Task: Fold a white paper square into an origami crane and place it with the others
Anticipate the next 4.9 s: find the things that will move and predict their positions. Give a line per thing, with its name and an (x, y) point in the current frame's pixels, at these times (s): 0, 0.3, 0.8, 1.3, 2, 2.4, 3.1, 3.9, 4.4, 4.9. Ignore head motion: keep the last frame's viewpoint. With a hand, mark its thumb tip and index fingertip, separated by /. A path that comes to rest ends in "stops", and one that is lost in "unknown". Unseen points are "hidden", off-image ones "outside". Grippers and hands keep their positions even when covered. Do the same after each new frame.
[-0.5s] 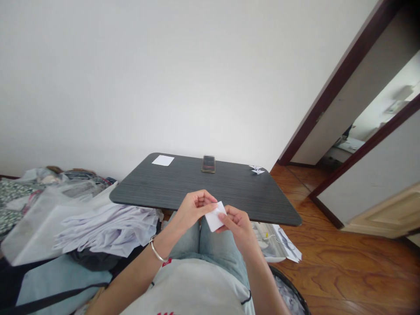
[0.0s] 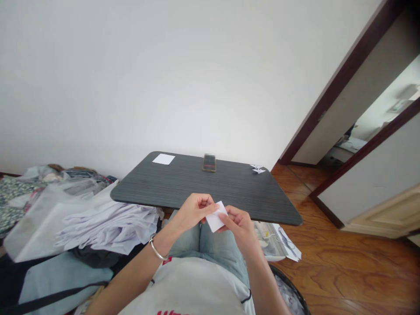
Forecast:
left hand: (221, 206)/(212, 214) (221, 205)/(215, 210) (217, 209)/(216, 204) (221, 208)/(220, 202) (223, 207)/(220, 203) (222, 207)/(219, 202) (219, 204)/(217, 200) (219, 207)/(216, 211) (221, 208)/(213, 215) (220, 206)/(214, 214)
right hand: (218, 213)/(215, 218) (221, 211)/(216, 217) (223, 208)/(223, 218) (223, 209)/(225, 217) (221, 209)/(222, 217) stops

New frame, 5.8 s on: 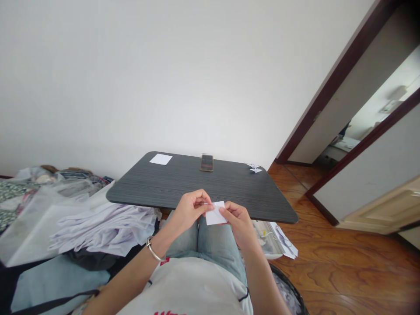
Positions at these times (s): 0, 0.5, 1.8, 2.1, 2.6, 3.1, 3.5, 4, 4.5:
folded white paper square: (216, 214) (215, 214) (221, 216) (221, 217) (215, 205) (211, 206) (208, 205) (207, 205) (208, 200)
left hand: (217, 208)/(209, 207) (216, 208)/(210, 207) (216, 206)/(216, 203) (216, 208)/(217, 203) (213, 200)/(210, 197) (212, 200)/(207, 198) (213, 199)/(208, 203) (213, 199)/(209, 201) (207, 196)/(205, 199)
right hand: (219, 209)/(220, 216) (218, 209)/(219, 217) (224, 207)/(226, 215) (222, 206)/(226, 217) (223, 204)/(223, 215) (217, 206)/(219, 216) (220, 204)/(218, 215) (216, 207)/(215, 213) (215, 205)/(214, 210)

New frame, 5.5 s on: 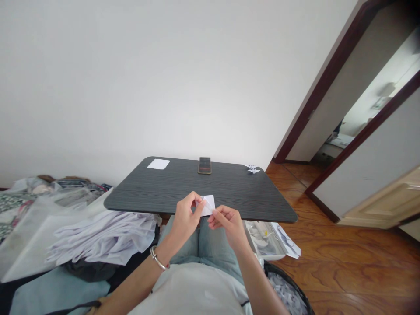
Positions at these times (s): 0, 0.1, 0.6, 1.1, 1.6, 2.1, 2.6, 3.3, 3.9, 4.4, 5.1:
folded white paper square: (207, 205) (207, 205) (207, 204) (207, 205) (207, 205) (206, 205) (209, 207) (211, 209) (210, 211) (211, 214) (208, 212)
left hand: (204, 201)/(202, 207) (204, 200)/(201, 207) (203, 199)/(201, 207) (205, 200)/(202, 208) (205, 200)/(201, 208) (204, 199)/(199, 207) (207, 202)/(204, 211) (210, 205)/(206, 212) (211, 206)/(205, 207) (207, 197)/(210, 203) (211, 203)/(209, 212)

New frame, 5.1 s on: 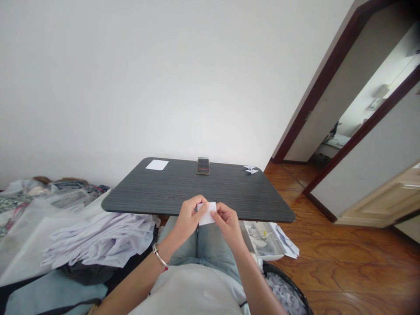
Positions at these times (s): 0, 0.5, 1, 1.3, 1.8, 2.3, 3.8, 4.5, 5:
folded white paper square: (207, 213) (203, 207) (204, 215) (206, 216) (208, 214) (209, 215) (211, 204) stops
left hand: (210, 204)/(208, 213) (204, 199)/(202, 207) (214, 211)/(209, 216) (210, 211)/(203, 217) (204, 208)/(203, 216) (209, 211)/(201, 220) (210, 219)/(211, 214) (204, 203)/(205, 208) (206, 208)/(204, 211)
right hand: (211, 210)/(214, 218) (213, 211)/(215, 219) (214, 211)/(216, 219) (216, 210)/(218, 219) (220, 207)/(221, 215) (214, 209)/(217, 219) (220, 208)/(219, 207) (214, 212)/(213, 213) (214, 212)/(214, 214)

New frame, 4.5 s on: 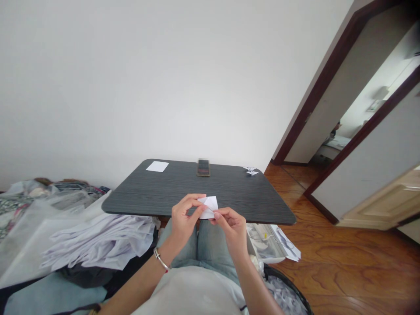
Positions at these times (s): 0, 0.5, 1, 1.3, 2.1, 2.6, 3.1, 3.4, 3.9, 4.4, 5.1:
left hand: (204, 205)/(205, 210) (206, 209)/(204, 213) (206, 207)/(203, 212) (206, 206)/(204, 212) (204, 203)/(202, 209) (205, 203)/(202, 210) (209, 208)/(206, 214) (208, 208)/(206, 214) (207, 203)/(202, 207) (210, 212)/(206, 196) (209, 211)/(206, 199)
right hand: (214, 214)/(213, 215) (214, 214)/(214, 216) (218, 210)/(215, 206) (214, 211)/(213, 217) (212, 211)/(210, 217) (212, 211)/(210, 220) (212, 210)/(208, 214) (212, 210)/(206, 215) (209, 212)/(205, 219) stops

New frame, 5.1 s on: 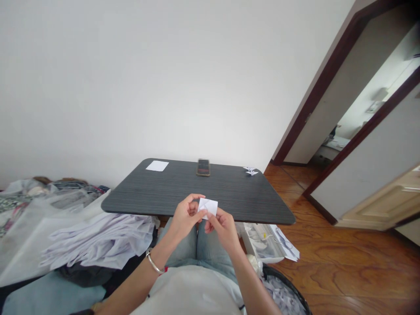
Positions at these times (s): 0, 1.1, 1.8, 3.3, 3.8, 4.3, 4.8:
right hand: (207, 212)/(205, 220) (210, 213)/(209, 221) (210, 216)/(213, 224) (210, 213)/(213, 224) (207, 213)/(210, 226) (209, 212)/(213, 224) (220, 208)/(213, 214)

